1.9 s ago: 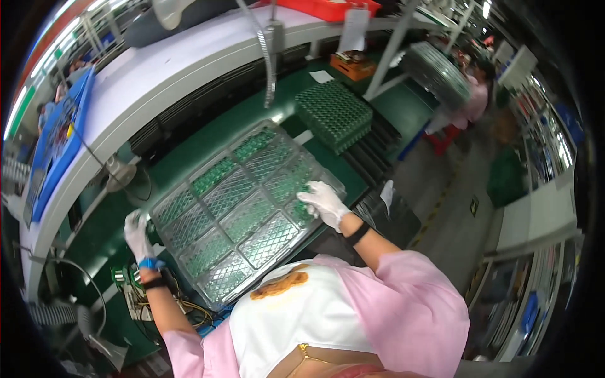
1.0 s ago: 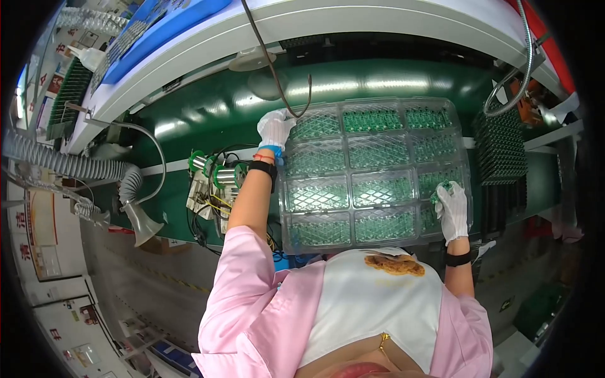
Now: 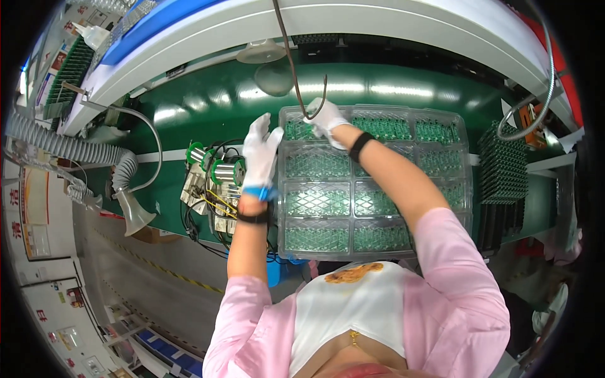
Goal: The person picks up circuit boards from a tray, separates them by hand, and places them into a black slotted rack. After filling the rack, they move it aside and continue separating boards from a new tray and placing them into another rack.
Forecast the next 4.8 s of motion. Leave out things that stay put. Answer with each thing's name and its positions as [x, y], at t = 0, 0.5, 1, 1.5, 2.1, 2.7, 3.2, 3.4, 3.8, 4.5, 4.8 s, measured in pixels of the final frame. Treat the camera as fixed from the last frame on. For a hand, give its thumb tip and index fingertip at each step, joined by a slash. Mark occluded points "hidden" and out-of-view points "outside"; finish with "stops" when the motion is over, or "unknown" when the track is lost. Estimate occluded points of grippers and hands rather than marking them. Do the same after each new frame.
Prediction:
green circuit board panel: [504, 161] [504, 161] [510, 160] [509, 159] [384, 213] [339, 204] [376, 182] [367, 187] [303, 216] [275, 227] [248, 223]
green circuit board strip: hidden hidden hidden hidden hidden [301, 227] [303, 209] [304, 216] [294, 225] [258, 256] [258, 256]
small green circuit board: [310, 121] [298, 122] [313, 140] [313, 140] hidden hidden hidden hidden hidden hidden hidden
left hand: [277, 131]/[266, 118] [258, 221]/[260, 210] [302, 237]/[302, 220] [371, 257]/[366, 244] [366, 244]/[388, 233] [302, 217]/[306, 191] [307, 204]/[300, 193] [303, 212]/[289, 199] [300, 230]/[299, 217] [261, 245]/[268, 239] [239, 230]/[237, 222]
right hand: [306, 120]/[306, 113] [308, 118]/[308, 117] [511, 200]/[515, 191] [512, 204]/[514, 202] [408, 226]/[403, 202] [340, 213]/[340, 183] [385, 181]/[368, 163] [372, 190]/[355, 177] [310, 252]/[314, 218] [301, 123]/[307, 129] [310, 119]/[318, 115]

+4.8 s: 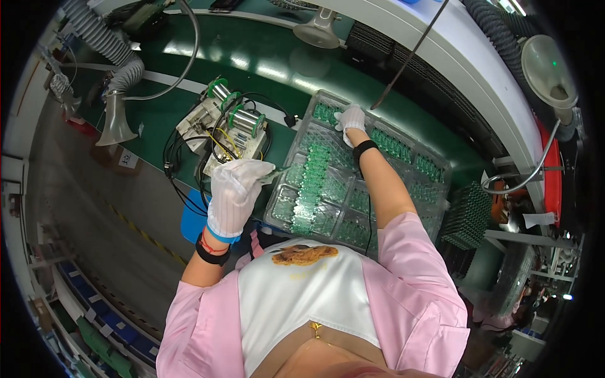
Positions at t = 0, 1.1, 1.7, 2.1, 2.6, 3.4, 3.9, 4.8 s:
green circuit board panel: [268, 177] [305, 183] [289, 183] [264, 183] [285, 178] [271, 180] [301, 179] [289, 184]
left hand: [267, 179]/[273, 170] [309, 175]/[310, 166] [294, 179]/[295, 182] [262, 164]/[266, 170] [287, 165]/[286, 162] [263, 158]/[264, 136] [301, 175]/[287, 138] [301, 200]/[302, 184]
right hand: [338, 113]/[345, 113] [327, 156]/[331, 146] [332, 145]/[331, 147] [349, 116]/[355, 116] [305, 163]/[309, 147] [353, 122]/[358, 123] [312, 185]/[320, 169] [363, 129]/[367, 133]

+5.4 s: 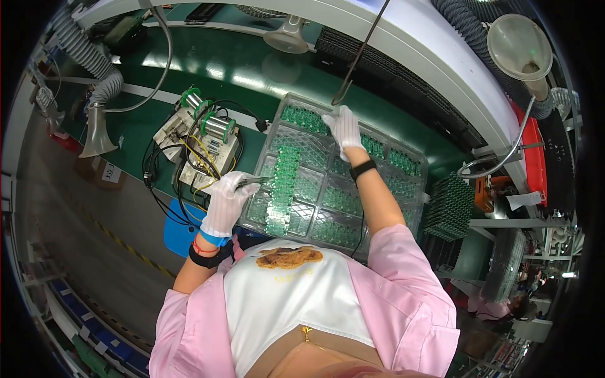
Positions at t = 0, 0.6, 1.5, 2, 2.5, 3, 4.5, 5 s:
green circuit board panel: [253, 180] [281, 198] [281, 196] [347, 242] [305, 217] [352, 221] [370, 216] [366, 223]
left hand: [254, 190]/[250, 180] [276, 203]/[273, 195] [284, 201]/[279, 189] [345, 251]/[344, 239] [314, 214]/[311, 198] [345, 225]/[358, 199] [368, 221]/[364, 208] [370, 225]/[363, 221]
right hand: [321, 122]/[329, 117] [305, 154]/[304, 159] [286, 205]/[293, 192] [382, 207]/[379, 206] [372, 171]/[376, 171] [355, 234]/[356, 230] [376, 220]/[378, 213] [396, 195]/[393, 200]

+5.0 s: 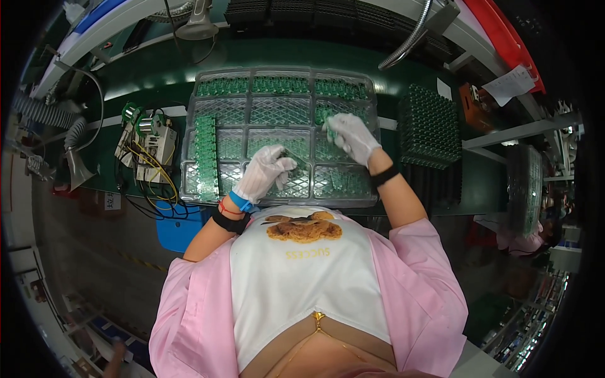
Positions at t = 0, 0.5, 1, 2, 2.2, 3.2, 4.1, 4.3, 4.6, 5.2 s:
green circuit board panel: [291, 163] [287, 152] [300, 165] [302, 133] hidden hidden hidden hidden hidden hidden
green circuit board strip: [206, 156] [206, 156] [206, 156] [206, 156] [207, 144] [257, 136] [317, 177] [301, 167] [295, 157] [326, 177]
small green circuit board: hidden hidden hidden hidden hidden hidden [349, 151] [367, 116] [359, 118] hidden
left hand: [294, 164]/[289, 162] [286, 155]/[283, 142] [305, 165]/[301, 163] [296, 140]/[287, 125] [229, 138]/[206, 124] [267, 153]/[269, 151] [322, 192]/[321, 179] [302, 173]/[302, 162] [292, 164]/[294, 150] [320, 181]/[315, 174]
right hand: [330, 125]/[331, 131] [340, 110]/[348, 106] [331, 138]/[329, 156] [315, 132]/[319, 127] [359, 109]/[367, 107] [294, 162]/[294, 158] [351, 145]/[352, 150] [363, 111]/[368, 112] [358, 115]/[366, 111] [336, 166]/[340, 169]

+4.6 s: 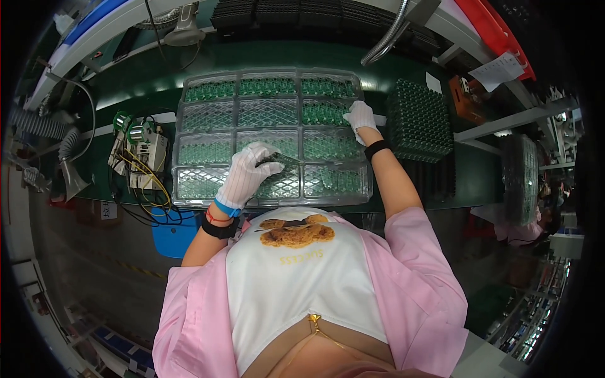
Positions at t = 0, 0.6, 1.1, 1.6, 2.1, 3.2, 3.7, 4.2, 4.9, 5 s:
green circuit board strip: [280, 159] [311, 178] [269, 165] [254, 159] [254, 186] [198, 156] [205, 153] [205, 159] [208, 172] [206, 175]
small green circuit board: hidden hidden hidden hidden hidden [248, 111] [244, 116] [221, 115] hidden hidden
left hand: [278, 166]/[278, 152] [306, 181]/[301, 174] [275, 175]/[272, 160] [257, 163]/[253, 156] [254, 194]/[257, 190] [203, 165]/[198, 158] [209, 166]/[206, 159] [216, 172]/[214, 165] [212, 176]/[212, 160] [206, 174]/[204, 162]
right hand: [345, 113]/[353, 108] [321, 164]/[325, 167] [354, 109]/[357, 108] [346, 115]/[350, 114] [261, 198]/[275, 185] [250, 115]/[260, 106] [246, 121]/[257, 114] [217, 160]/[217, 152] [248, 118]/[260, 109] [239, 116]/[253, 110]

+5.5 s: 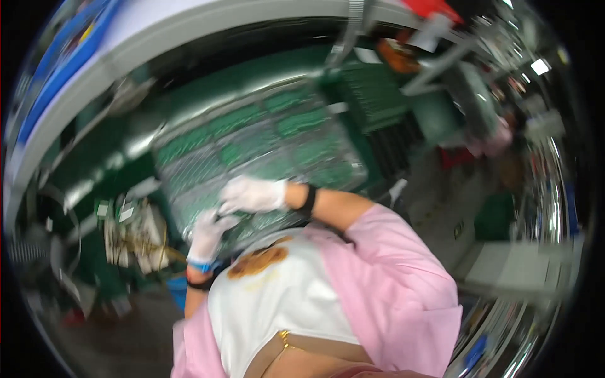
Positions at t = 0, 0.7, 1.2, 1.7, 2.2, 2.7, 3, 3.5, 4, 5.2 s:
green circuit board strip: [225, 215] [224, 209] [229, 206] [230, 207] [226, 200] [215, 196] [226, 202] [231, 197] [227, 206] [241, 194]
left hand: [232, 225]/[231, 218] [225, 215]/[214, 206] [235, 217]/[224, 213] [232, 217]/[221, 199] [228, 208]/[218, 192] [220, 206]/[218, 197] [223, 212]/[216, 193] [232, 211]/[227, 200] [230, 210]/[227, 202] [243, 203]/[235, 200]
right hand: [226, 214]/[227, 207] [238, 142]/[245, 133] [233, 206]/[233, 197] [247, 139]/[253, 133] [233, 204]/[233, 190] [252, 137]/[257, 136] [256, 138]/[260, 127] [237, 202]/[236, 192] [257, 135]/[262, 135] [249, 198]/[240, 189]

